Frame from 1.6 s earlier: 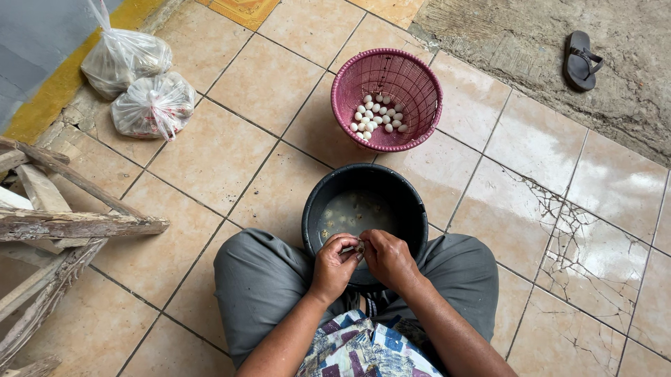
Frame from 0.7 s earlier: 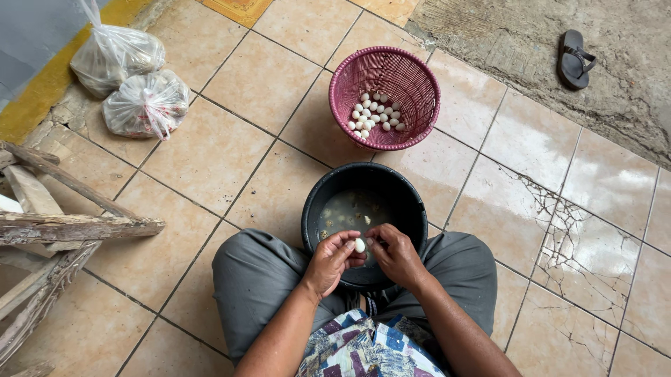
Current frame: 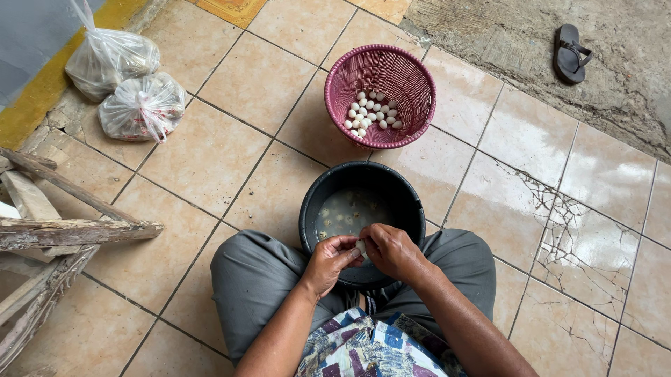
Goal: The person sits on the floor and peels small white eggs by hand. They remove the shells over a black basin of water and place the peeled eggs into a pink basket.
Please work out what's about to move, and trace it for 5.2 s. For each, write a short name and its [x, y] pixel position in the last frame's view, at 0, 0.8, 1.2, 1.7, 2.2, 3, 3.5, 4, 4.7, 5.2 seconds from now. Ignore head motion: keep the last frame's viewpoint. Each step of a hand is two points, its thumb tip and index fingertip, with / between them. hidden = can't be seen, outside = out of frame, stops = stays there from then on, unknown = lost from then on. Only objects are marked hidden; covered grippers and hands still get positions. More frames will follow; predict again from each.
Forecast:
small white egg: [361, 248] [359, 247] [352, 241] [356, 241] [366, 243] [361, 247] [365, 252] [376, 240] [386, 133] [386, 133]
left hand: [362, 245]/[367, 236] [360, 243]/[368, 236] [348, 233]/[354, 226] [349, 232]/[357, 227] [362, 237]/[361, 230] [367, 247]/[369, 228] [373, 254]/[361, 219] [372, 246]/[356, 210] [353, 229]/[350, 218] [349, 218]/[346, 206]
right hand: [365, 241]/[363, 236] [365, 236]/[367, 233] [381, 222]/[380, 219] [360, 244]/[360, 234] [367, 232]/[363, 226] [394, 219]/[388, 213] [370, 240]/[364, 235] [369, 213]/[357, 210] [348, 206]/[349, 197] [337, 229]/[343, 220]

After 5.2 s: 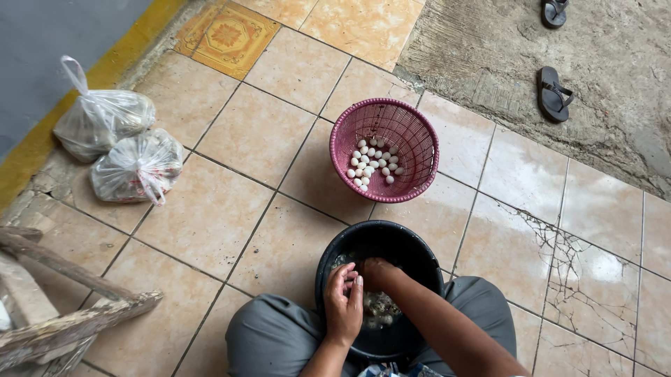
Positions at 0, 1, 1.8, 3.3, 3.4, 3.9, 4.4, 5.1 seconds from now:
left hand: [359, 274]/[355, 261] [370, 293]/[367, 276] [371, 300]/[375, 285] [376, 306]/[382, 289] [375, 305]/[380, 290] [374, 305]/[370, 289] [376, 311]/[373, 301] [365, 298]/[369, 283]
right hand: [346, 285]/[350, 273] [366, 300]/[366, 290] [370, 296]/[373, 291] [379, 295]/[378, 293] [380, 291]/[378, 289] [373, 301]/[372, 293] [373, 302]/[378, 295] [370, 296]/[366, 289]

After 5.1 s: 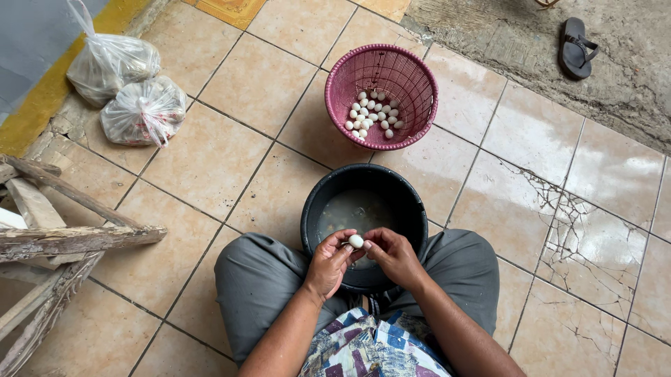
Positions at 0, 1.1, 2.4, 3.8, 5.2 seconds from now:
small white egg: [355, 241] [359, 242] [363, 251] [360, 247] [368, 254]
left hand: [355, 240]/[360, 227] [356, 242]/[362, 226] [371, 257]/[368, 237] [368, 250]/[366, 228] [366, 260]/[372, 234]
right hand: [359, 238]/[356, 232] [363, 231]/[362, 228] [370, 246]/[367, 239] [365, 242]/[365, 236] [365, 241]/[371, 248]

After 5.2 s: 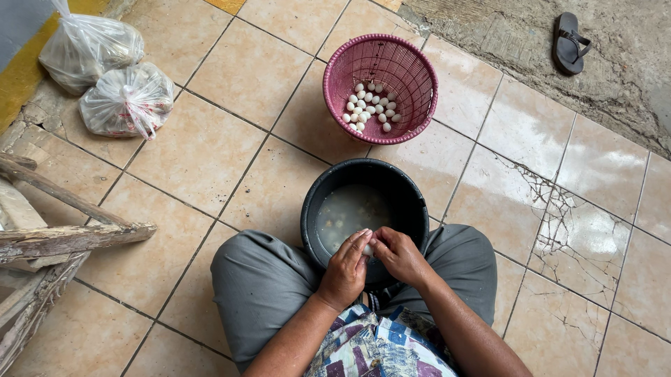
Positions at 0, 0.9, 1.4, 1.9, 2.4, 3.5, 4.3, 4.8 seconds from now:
small white egg: [367, 249] [353, 234] [389, 197] [395, 117] hidden hidden hidden hidden
left hand: [365, 255]/[371, 229] [352, 232]/[357, 220] [365, 238]/[352, 216] [355, 234]/[347, 217] [347, 226]/[341, 209] [350, 228]/[346, 211] [348, 211]/[343, 196] [349, 221]/[341, 204]
right hand: [364, 236]/[369, 243] [378, 215]/[370, 216] [373, 188]/[369, 179] [375, 127]/[371, 121] [338, 214]/[327, 194] [324, 265]/[326, 260] [324, 260]/[318, 248] [327, 254]/[329, 254]

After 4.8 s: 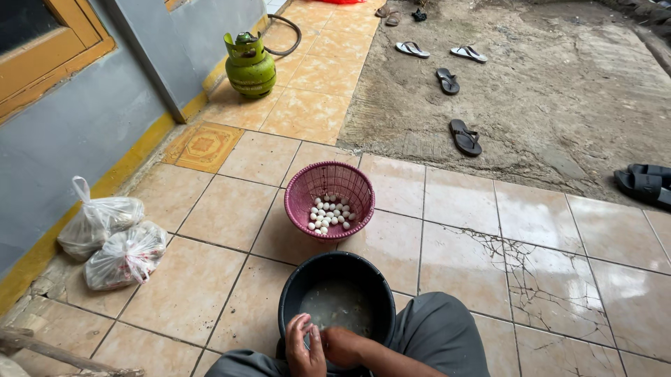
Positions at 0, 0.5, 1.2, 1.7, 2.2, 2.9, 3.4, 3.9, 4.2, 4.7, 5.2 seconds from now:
small white egg: hidden hidden [329, 320] [323, 331] [326, 333] [329, 335] [321, 327] [326, 330] [328, 332] [325, 327] [341, 334]
left hand: [315, 312]/[306, 298] [320, 312]/[311, 298] [333, 317]/[332, 304] [330, 328]/[326, 315] [325, 326]/[327, 314] [330, 323]/[335, 317] [321, 322]/[324, 308] [331, 329]/[329, 317] [334, 331]/[332, 320] [325, 324]/[326, 312] [343, 339]/[340, 328]
right hand: [307, 355]/[309, 356] [310, 358]/[305, 354] [326, 318]/[326, 317] [326, 330]/[324, 322] [332, 320]/[332, 316] [330, 328]/[327, 322] [336, 315]/[332, 315] [329, 328]/[328, 321] [329, 326]/[328, 318] [344, 312]/[339, 310] [345, 327]/[344, 320]

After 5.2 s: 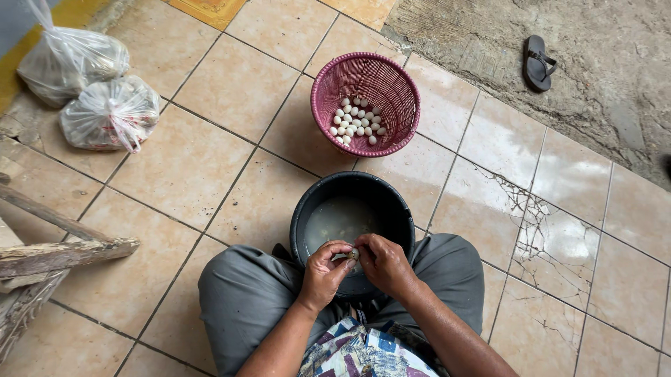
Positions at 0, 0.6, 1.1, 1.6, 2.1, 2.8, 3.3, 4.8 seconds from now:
right hand: [359, 249]/[360, 241] [361, 252]/[359, 241] [366, 247]/[366, 241] [365, 248]/[365, 242] [384, 234]/[376, 228] [360, 251]/[360, 244] [367, 248]/[366, 245] [377, 240]/[372, 232]

